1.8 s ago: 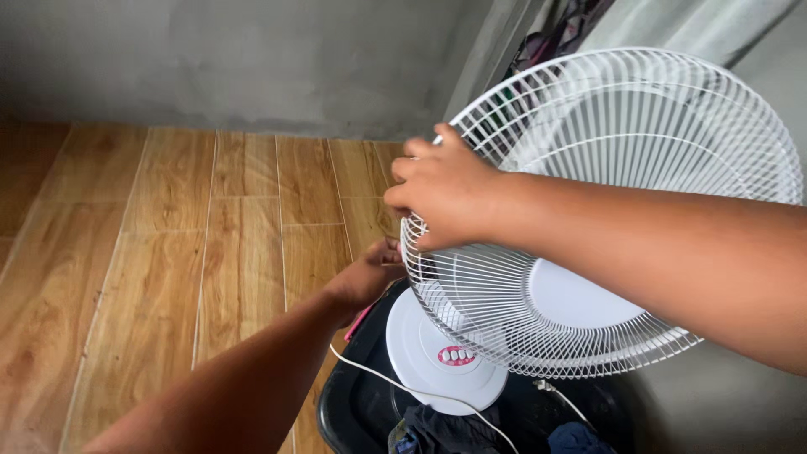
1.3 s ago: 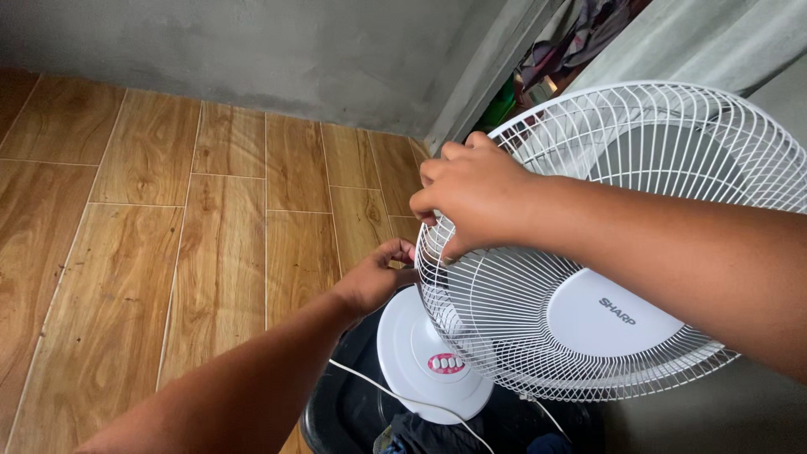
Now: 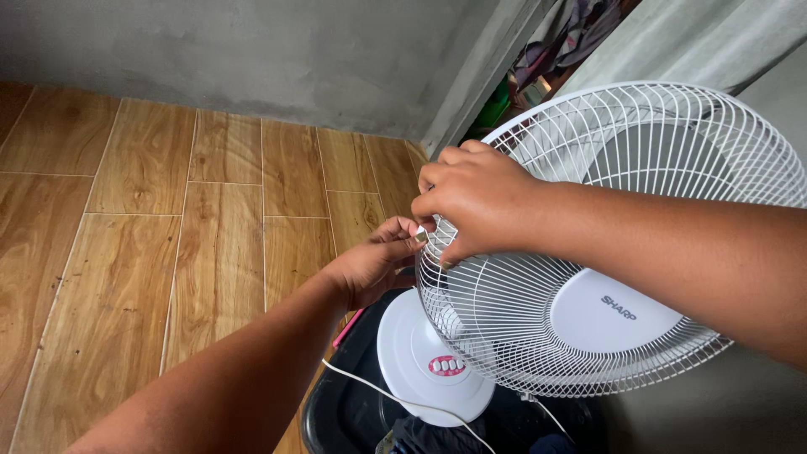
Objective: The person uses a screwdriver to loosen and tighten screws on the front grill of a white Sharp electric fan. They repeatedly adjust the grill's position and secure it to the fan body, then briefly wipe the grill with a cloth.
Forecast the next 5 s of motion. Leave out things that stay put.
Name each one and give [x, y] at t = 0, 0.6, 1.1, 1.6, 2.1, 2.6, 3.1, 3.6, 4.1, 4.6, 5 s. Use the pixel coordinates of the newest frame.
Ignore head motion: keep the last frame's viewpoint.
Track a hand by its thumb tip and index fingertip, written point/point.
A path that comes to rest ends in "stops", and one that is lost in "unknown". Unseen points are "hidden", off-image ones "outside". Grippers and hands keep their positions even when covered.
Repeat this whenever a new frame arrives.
left hand: [425, 240]/[423, 234] [423, 232]/[421, 232] [424, 236]/[426, 229] [425, 232]/[437, 223] [429, 232]/[436, 223] [430, 235]/[437, 224] [428, 234]/[439, 226] [425, 251]/[435, 227] [425, 257]/[428, 234] [426, 254]/[436, 235] [426, 250]/[430, 229]
right hand: [448, 271]/[434, 232] [447, 268]/[417, 207] [447, 270]/[423, 221] [450, 268]/[430, 232] [448, 263]/[431, 229] [449, 266]/[427, 227] [450, 270]/[433, 233] [452, 264]/[437, 229] [443, 265]/[426, 231] [445, 264]/[433, 233] [449, 259]/[440, 230]

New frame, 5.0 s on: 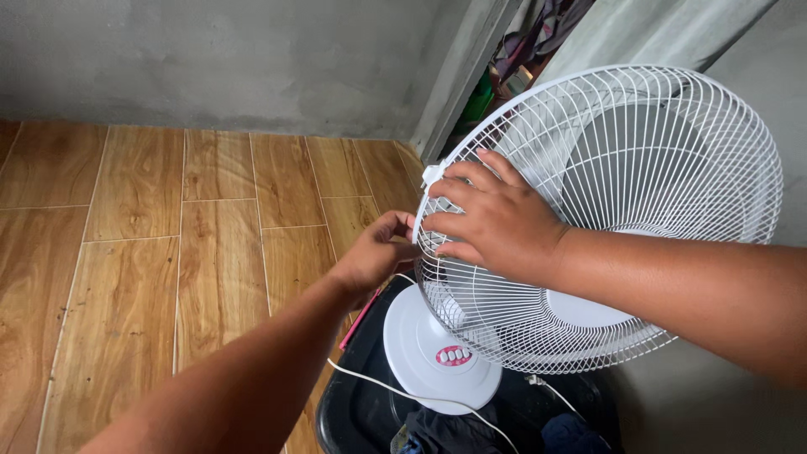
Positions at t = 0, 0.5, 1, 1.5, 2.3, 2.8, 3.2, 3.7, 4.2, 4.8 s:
white Sharp electric fan: [585, 247] [585, 245] [592, 245] [594, 247] [559, 252] [554, 251] [566, 255] [582, 246] [562, 244] [530, 250]
left hand: [420, 251]/[422, 230] [422, 248]/[423, 233] [436, 274]/[424, 227] [445, 299]/[425, 274] [425, 290]/[410, 268] [428, 293]/[409, 269] [434, 280]/[411, 256] [447, 284]/[420, 257] [429, 255]/[421, 243] [429, 235]/[428, 235]
right hand: [441, 257]/[430, 229] [440, 256]/[432, 230] [443, 254]/[435, 227] [466, 292]/[447, 282] [468, 342]/[461, 331] [467, 337]/[450, 318] [480, 328]/[439, 315] [477, 316]/[442, 308] [463, 198]/[448, 182] [444, 194]/[441, 178]

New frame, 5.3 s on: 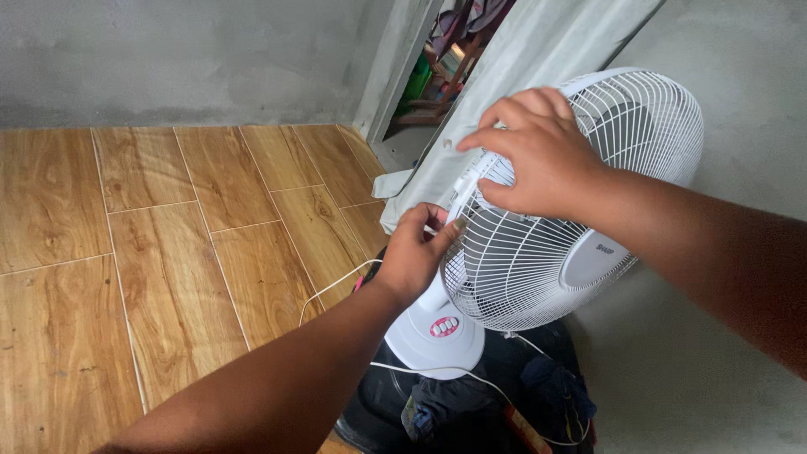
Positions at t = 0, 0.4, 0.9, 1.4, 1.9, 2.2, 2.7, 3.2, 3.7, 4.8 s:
white Sharp electric fan: [557, 230] [556, 231] [554, 234] [550, 233] [556, 234] [557, 235] [558, 237] [567, 231] [501, 236] [501, 236]
left hand: [461, 226]/[447, 227] [465, 174]/[460, 167] [531, 161]/[513, 148] [527, 143]/[516, 145] [525, 154]/[516, 157] [521, 163]/[517, 155] [521, 166]/[512, 150] [563, 149]/[588, 97] [613, 387]/[660, 365] [561, 396]/[551, 390]
right hand: [485, 184]/[467, 153] [515, 189]/[528, 154] [527, 216]/[559, 156] [520, 218]/[566, 163] [526, 207]/[570, 169] [528, 208]/[569, 172] [531, 204]/[571, 170] [559, 214]/[600, 165] [608, 343]/[613, 333] [590, 421]/[573, 425]

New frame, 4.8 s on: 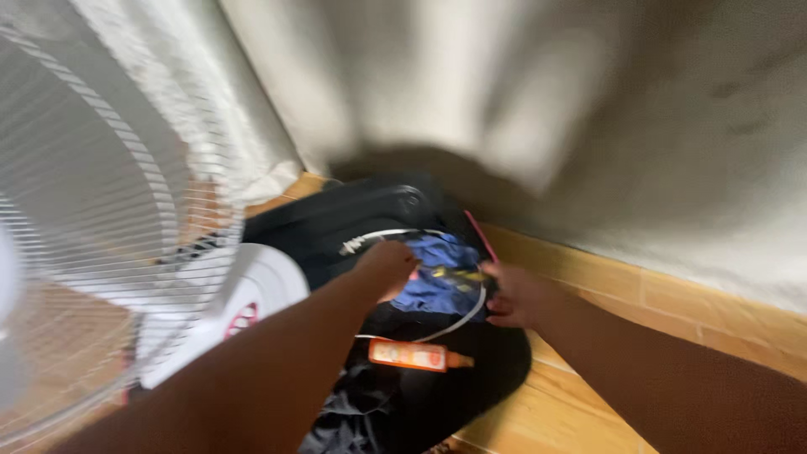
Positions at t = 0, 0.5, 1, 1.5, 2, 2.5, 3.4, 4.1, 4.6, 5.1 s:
white Sharp electric fan: [63, 252] [63, 252] [102, 153] [123, 150] [134, 142] [133, 145] [147, 145] [139, 147] stops
yellow and black screwdriver: [459, 276] outside hidden outside outside outside outside outside outside outside
left hand: [417, 275]/[411, 272] [88, 287]/[184, 290] outside outside outside outside outside outside outside outside
right hand: [480, 264]/[474, 278] outside outside outside outside outside outside outside outside outside

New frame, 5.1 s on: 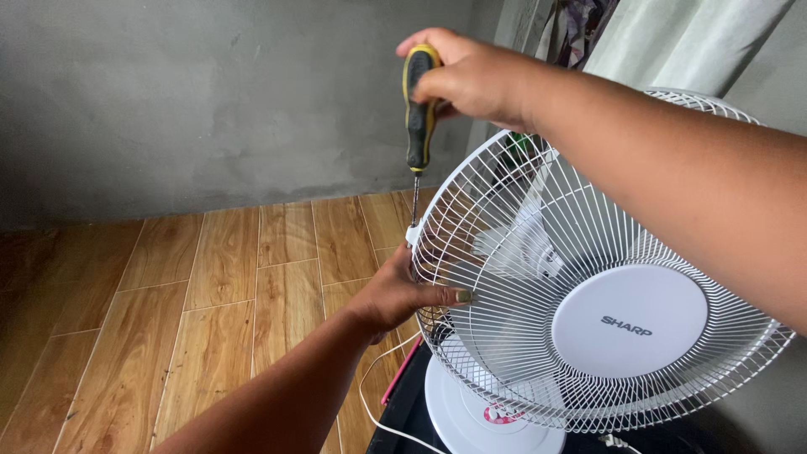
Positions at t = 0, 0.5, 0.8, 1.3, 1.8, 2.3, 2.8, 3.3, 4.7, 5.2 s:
right hand: [410, 99]/[403, 57] [406, 96]/[404, 61] [410, 93]/[385, 53] [391, 101]/[388, 65] [402, 87]/[395, 58] [408, 86]/[393, 59] [412, 90]/[410, 65] [417, 81]/[396, 59] [425, 82]/[408, 64] [428, 92]/[409, 60]

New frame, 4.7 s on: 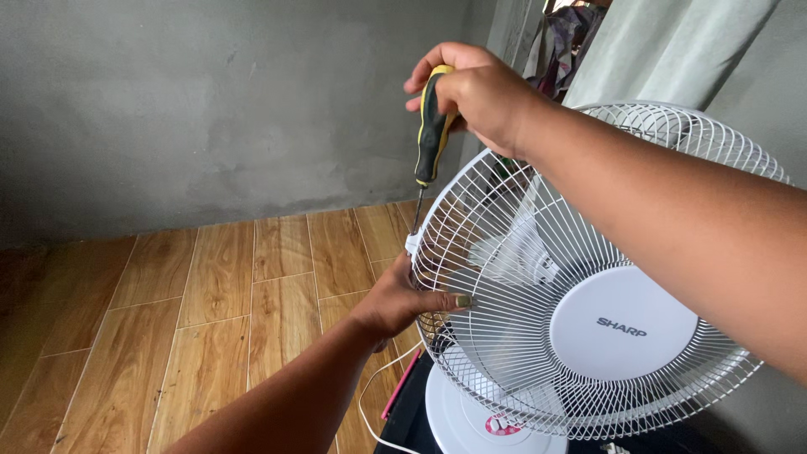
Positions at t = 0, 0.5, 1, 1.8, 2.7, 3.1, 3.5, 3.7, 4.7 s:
white Sharp electric fan: [593, 288] [588, 290] [568, 297] [558, 290] [559, 286] [560, 273] [569, 289] stops
yellow and black screwdriver: [430, 145] [424, 148] [753, 135] [745, 183] [704, 272] [627, 425] [499, 175] hidden hidden
left hand: [459, 304]/[448, 253] [458, 308]/[442, 251] [439, 302]/[426, 252] [427, 291]/[408, 245] [441, 292]/[398, 275] [421, 284]/[394, 284] [411, 285]/[398, 286] [415, 283]/[405, 283] [434, 369]/[443, 350]
right hand: [424, 96]/[407, 78] [426, 105]/[408, 75] outside/[716, 10] [617, 162]/[641, 100] [657, 172]/[650, 156] [539, 362]/[525, 330] [481, 223]/[463, 158] [453, 273]/[417, 225] [451, 246]/[438, 231]

